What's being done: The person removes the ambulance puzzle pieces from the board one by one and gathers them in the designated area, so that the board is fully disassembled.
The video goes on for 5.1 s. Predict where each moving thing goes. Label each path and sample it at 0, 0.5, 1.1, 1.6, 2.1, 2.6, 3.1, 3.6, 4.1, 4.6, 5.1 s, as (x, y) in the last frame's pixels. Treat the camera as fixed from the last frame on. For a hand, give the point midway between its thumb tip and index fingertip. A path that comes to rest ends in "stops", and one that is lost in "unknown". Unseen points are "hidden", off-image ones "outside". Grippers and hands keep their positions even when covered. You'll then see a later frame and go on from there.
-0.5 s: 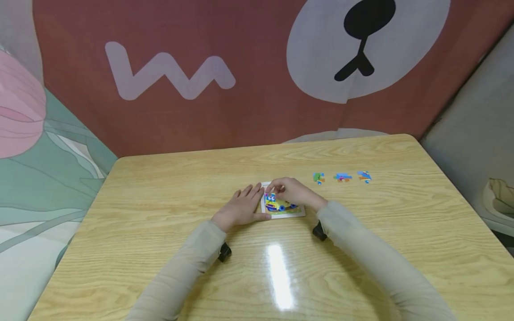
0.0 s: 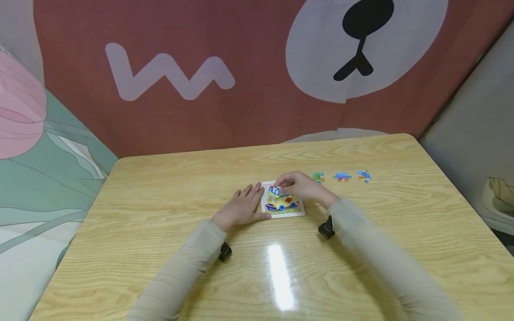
puzzle piece with blue cartoon eyes: (275, 192) (292, 188) (313, 190) (322, 193) (324, 193) stops
right hand: (279, 190) (296, 184) (318, 188) (328, 190) (330, 192) (331, 192) (331, 192) (326, 188) (295, 191) (285, 199) (284, 199)

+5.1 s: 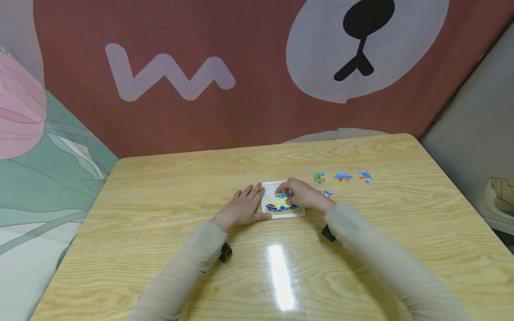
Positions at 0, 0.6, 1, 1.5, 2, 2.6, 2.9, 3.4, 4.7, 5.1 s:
yellow puzzle piece with window and red siren: (281, 198) (281, 197) (281, 197) (282, 196) (281, 197) (282, 193) (289, 190) (306, 184) (346, 195) (347, 195)
right hand: (284, 199) (284, 198) (284, 198) (284, 198) (284, 195) (285, 189) (294, 186) (311, 179) (351, 188) (352, 189)

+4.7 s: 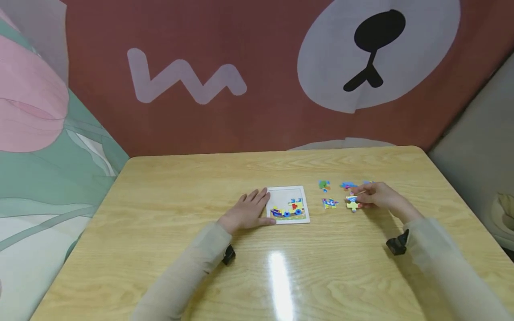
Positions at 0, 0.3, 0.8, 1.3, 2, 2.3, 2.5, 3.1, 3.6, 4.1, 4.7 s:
right hand: (357, 196) (358, 197) (358, 198) (359, 200) (315, 199) (300, 205) (296, 209) (297, 206) stops

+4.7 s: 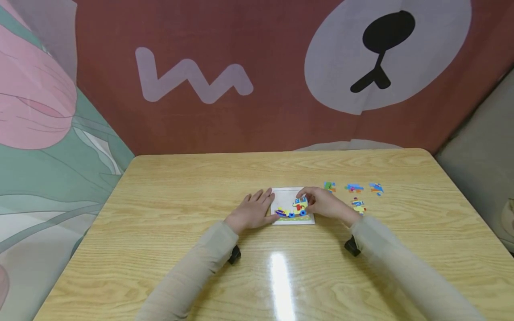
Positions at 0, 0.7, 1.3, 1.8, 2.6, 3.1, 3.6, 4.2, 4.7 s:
puzzle piece with red cross: (300, 204) (301, 199) (328, 190) (354, 188) (381, 199) (384, 205) stops
right hand: (303, 205) (306, 196) (333, 186) (362, 185) (387, 194) (388, 199) (390, 201) (389, 204) (394, 203)

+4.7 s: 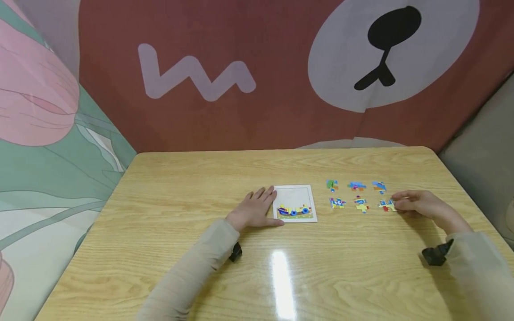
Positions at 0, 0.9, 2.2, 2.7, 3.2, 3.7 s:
right hand: (397, 201) (348, 186) (288, 212) (288, 211) (289, 211) (287, 206)

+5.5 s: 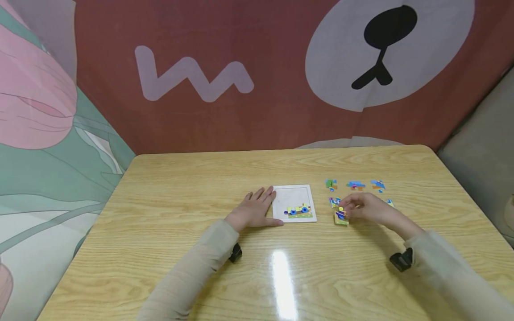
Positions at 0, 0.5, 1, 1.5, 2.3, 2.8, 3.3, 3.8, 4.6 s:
right hand: (343, 211) (344, 216) (346, 218) (346, 218) (333, 204) (309, 204) (297, 211) stops

